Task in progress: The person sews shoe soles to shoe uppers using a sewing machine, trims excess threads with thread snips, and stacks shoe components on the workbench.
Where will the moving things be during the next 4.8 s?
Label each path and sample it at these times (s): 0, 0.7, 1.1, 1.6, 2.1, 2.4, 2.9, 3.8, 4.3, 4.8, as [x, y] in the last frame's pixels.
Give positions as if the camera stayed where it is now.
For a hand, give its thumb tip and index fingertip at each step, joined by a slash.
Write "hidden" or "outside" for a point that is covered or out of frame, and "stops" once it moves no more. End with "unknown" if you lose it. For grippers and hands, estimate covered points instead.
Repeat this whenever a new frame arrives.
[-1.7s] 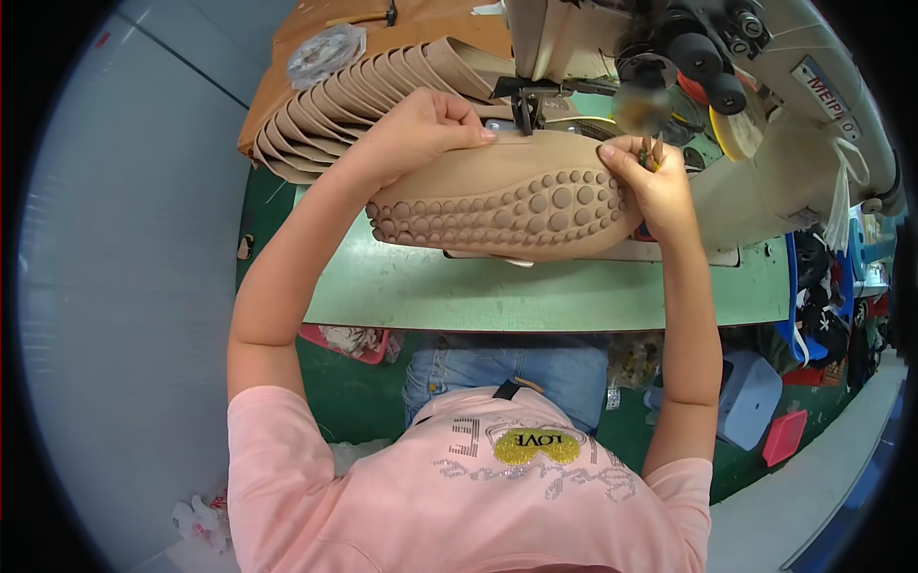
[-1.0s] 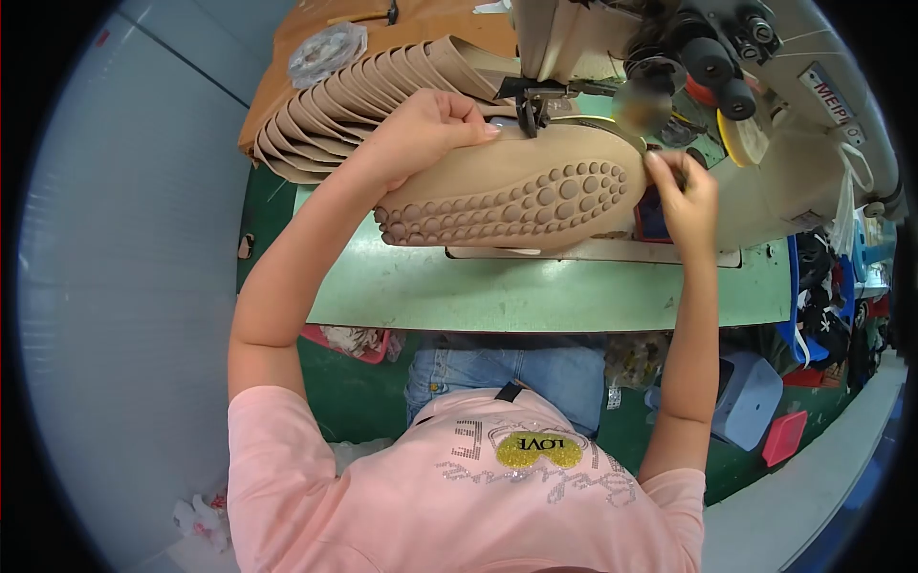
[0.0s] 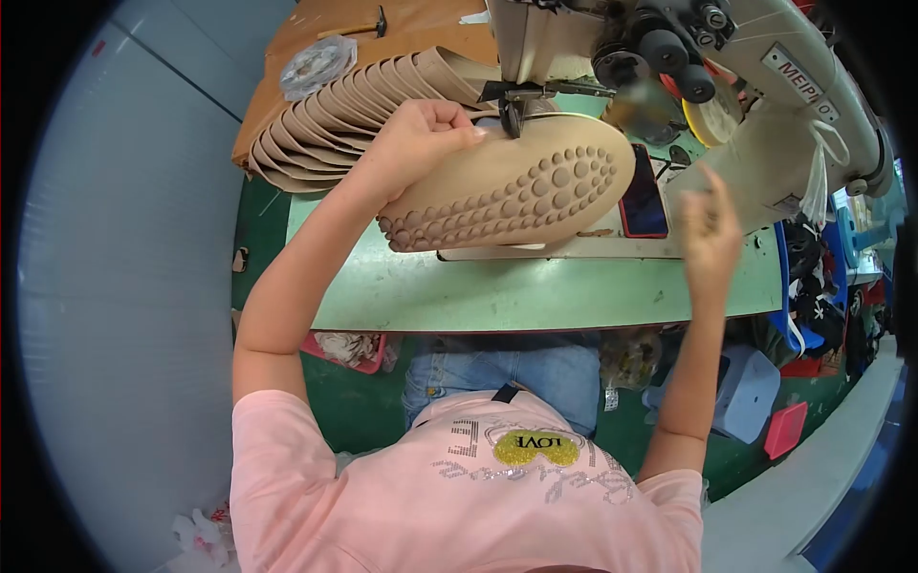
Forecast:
tan studded-sole shoe: [509, 183] [501, 198] [497, 196] [504, 192] [530, 200] [545, 178] stops
tan studded-sole shoe: [552, 115] [453, 134] [443, 140] [438, 143] [424, 153] [406, 175] [388, 157] [429, 9] [459, 56] hidden
yellow-handled thread snips: hidden hidden [556, 112] [554, 109] [522, 183] [415, 149] [400, 158] [602, 259] [650, 268] [540, 251]
left hand: [482, 134]/[468, 145] [481, 102]/[485, 95] [468, 105]/[481, 92] [481, 97]/[507, 82] [371, 144]/[388, 128] [357, 175]/[370, 149] [355, 188]/[361, 161] [416, 60]/[410, 53] [447, 73]/[429, 68] [494, 159]/[506, 176]
right hand: [696, 200]/[708, 170] [569, 145]/[551, 106] [576, 145]/[565, 118] [570, 143]/[565, 114] [520, 198]/[532, 171] [416, 175]/[433, 145] [408, 171]/[433, 159] [600, 268]/[608, 253] [629, 271]/[633, 249] [541, 240]/[538, 194]

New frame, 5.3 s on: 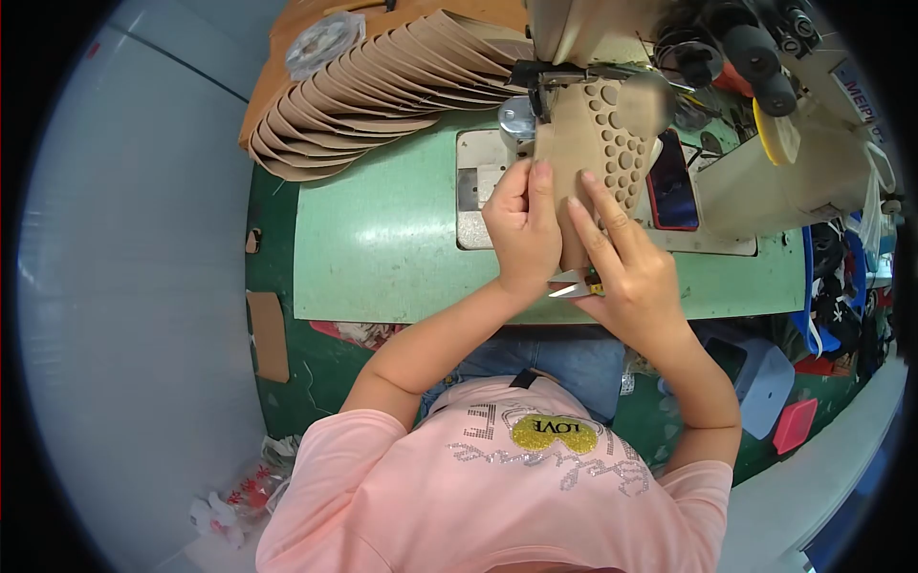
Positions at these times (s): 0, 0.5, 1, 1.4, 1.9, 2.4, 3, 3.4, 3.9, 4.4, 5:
tan studded-sole shoe: [592, 160] [596, 150] [586, 151] [584, 145] [579, 135] [576, 130] [574, 133] [578, 122] [578, 133] stops
yellow-handled thread snips: [581, 288] [594, 285] [592, 286] [602, 282] [609, 241] [612, 211] [620, 184] [618, 229] [586, 216] [585, 196] [591, 195]
left hand: [542, 161]/[560, 170] [546, 168]/[566, 170] [547, 185]/[554, 205] [553, 189]/[557, 217] [544, 169]/[566, 177] [544, 158]/[573, 168] [556, 167]/[581, 161] [554, 156]/[589, 159] [553, 176]/[581, 173] [550, 159]/[565, 156] [554, 161]/[580, 153]
right hand: [581, 288]/[575, 204] [596, 275]/[575, 207] [590, 254]/[567, 213] [594, 249]/[573, 209] [598, 219]/[568, 175] [611, 206]/[571, 154] [600, 182]/[577, 128] [623, 181]/[589, 136] [616, 197]/[588, 162] [616, 185]/[578, 137] [614, 176]/[600, 154]

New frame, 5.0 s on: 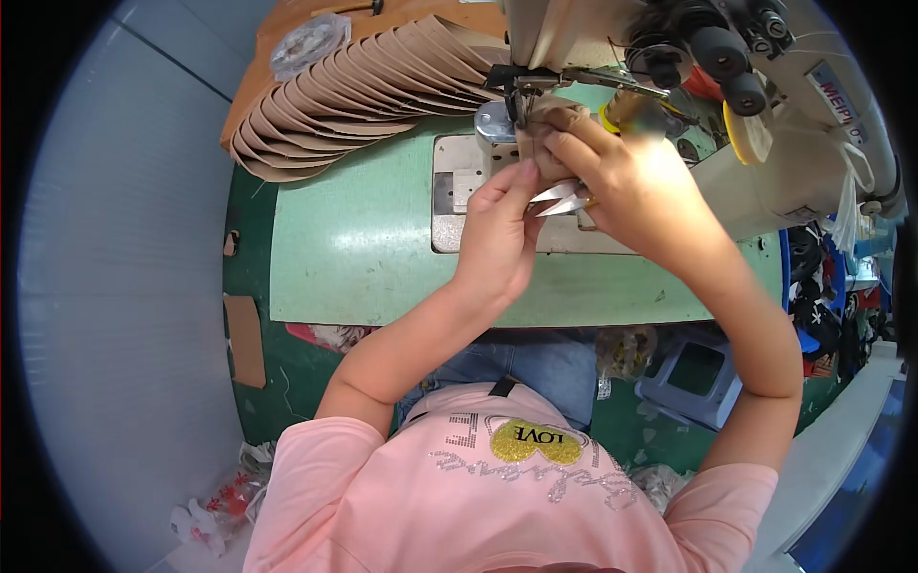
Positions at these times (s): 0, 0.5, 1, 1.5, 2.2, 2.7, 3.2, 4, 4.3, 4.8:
yellow-handled thread snips: [565, 198] [588, 201] [592, 204] [587, 207] [590, 212] [590, 213] [591, 216] [591, 218] [592, 217] [565, 204]
left hand: [530, 165]/[555, 158] [537, 155]/[564, 153] [537, 161]/[566, 159] [535, 163]/[563, 162] [537, 169]/[562, 166] [538, 171]/[562, 167] [537, 173]/[563, 169] [541, 183]/[564, 180] [544, 181]/[567, 175] [532, 174]/[552, 166]
right hand: [588, 180]/[575, 158] [608, 174]/[563, 142] [609, 174]/[552, 141] [603, 176]/[554, 141] [592, 181]/[554, 143] [590, 184]/[559, 144] [598, 186]/[561, 146] [594, 188]/[560, 151] [593, 176]/[561, 147] [588, 185]/[560, 151]

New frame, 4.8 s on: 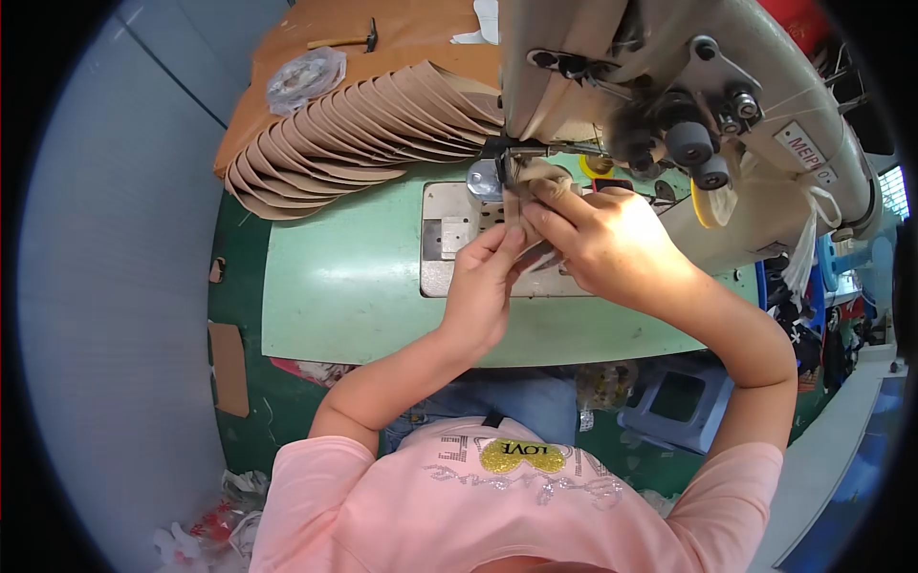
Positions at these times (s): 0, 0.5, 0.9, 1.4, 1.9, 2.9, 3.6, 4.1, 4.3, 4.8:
tan studded-sole shoe: [538, 198] [537, 193] [536, 190] [545, 175] [541, 203] [531, 223] [532, 231] [530, 229] [527, 227] [522, 224]
yellow-handled thread snips: [546, 258] [544, 251] [549, 246] [544, 259] [541, 272] [542, 244] [534, 263] [543, 243] [544, 236] [548, 220]
left hand: [517, 230]/[536, 221] [518, 217]/[537, 213] [525, 233]/[537, 221] [588, 254]/[593, 236] [530, 270]/[537, 248] [521, 231]/[529, 230] [519, 266]/[517, 277] [523, 252]/[521, 263] [523, 241]/[521, 254] [516, 220]/[518, 236]
right hand: [568, 240]/[544, 210] [568, 233]/[544, 200] [574, 229]/[546, 193] [574, 235]/[541, 204] [566, 252]/[549, 217] [571, 233]/[542, 191] [560, 248]/[539, 201] [567, 229]/[539, 189] [558, 219]/[539, 180] [562, 205]/[537, 162]

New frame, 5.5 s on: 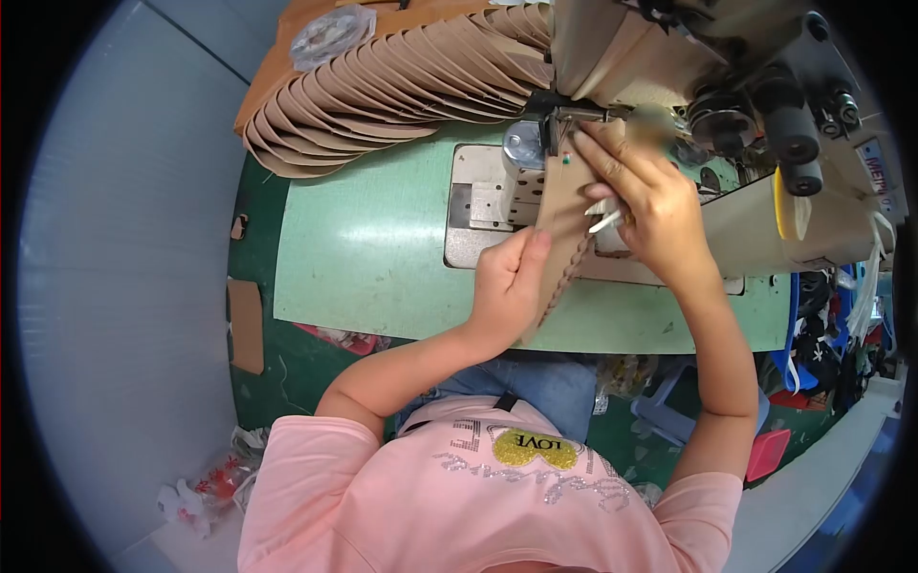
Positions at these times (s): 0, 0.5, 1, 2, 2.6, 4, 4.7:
tan studded-sole shoe: [569, 212] [579, 224] [590, 236] [601, 216] [611, 192] [598, 151] [582, 136]
yellow-handled thread snips: [605, 216] [605, 281] [584, 371] [598, 348] [665, 293] hidden [633, 255]
left hand: [543, 232]/[561, 248] [550, 209]/[574, 233] [548, 187]/[574, 217] [549, 183]/[558, 208] [545, 187]/[554, 198] [527, 101]/[530, 98] [529, 104]/[526, 107]
right hand: [595, 185]/[582, 135] [576, 260]/[593, 206] [582, 328]/[575, 320] [606, 301]/[594, 276] [639, 251]/[638, 219] unknown

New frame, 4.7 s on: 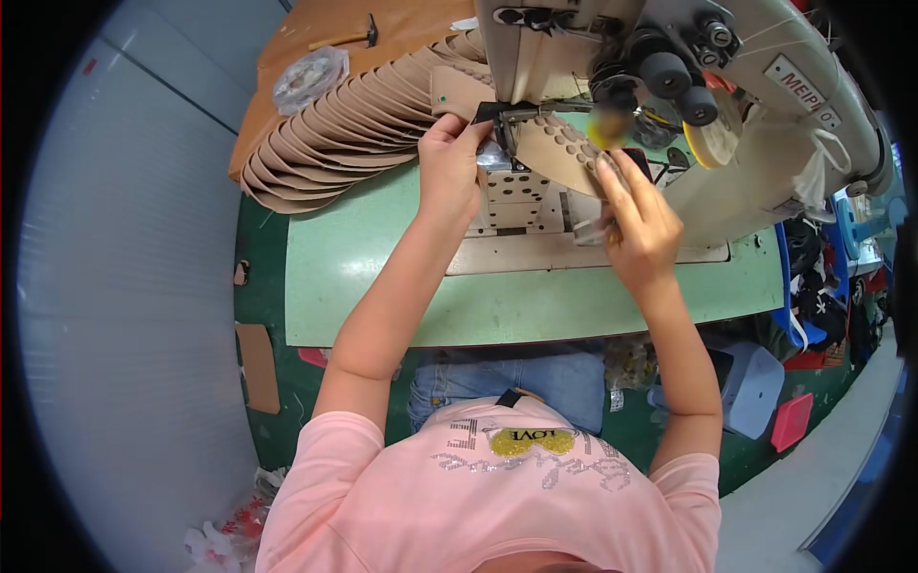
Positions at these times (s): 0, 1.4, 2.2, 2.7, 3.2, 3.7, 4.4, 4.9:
tan studded-sole shoe: [538, 136] [477, 131] [475, 132] [467, 148] stops
yellow-handled thread snips: [598, 229] [815, 238] [686, 263] [613, 276] [577, 128] [540, 36] [500, 49] [583, 68]
small stack of nested tan shoes: [465, 47] [465, 47] [465, 47] [465, 47] [465, 47] [482, 42] [476, 45] [478, 28]
left hand: [487, 117]/[484, 119] [461, 118]/[476, 122] [464, 126]/[477, 121] [409, 150]/[424, 141] [378, 55]/[402, 22] [427, 63]/[451, 29] [461, 53]/[483, 38] [452, 54]/[462, 23]
right hand: [609, 210]/[600, 166] [815, 233]/[819, 207] [764, 242]/[770, 211] [606, 269]/[601, 253] [620, 165]/[612, 158] [522, 41]/[521, 38] [482, 53]/[478, 52] [560, 74]/[555, 66]

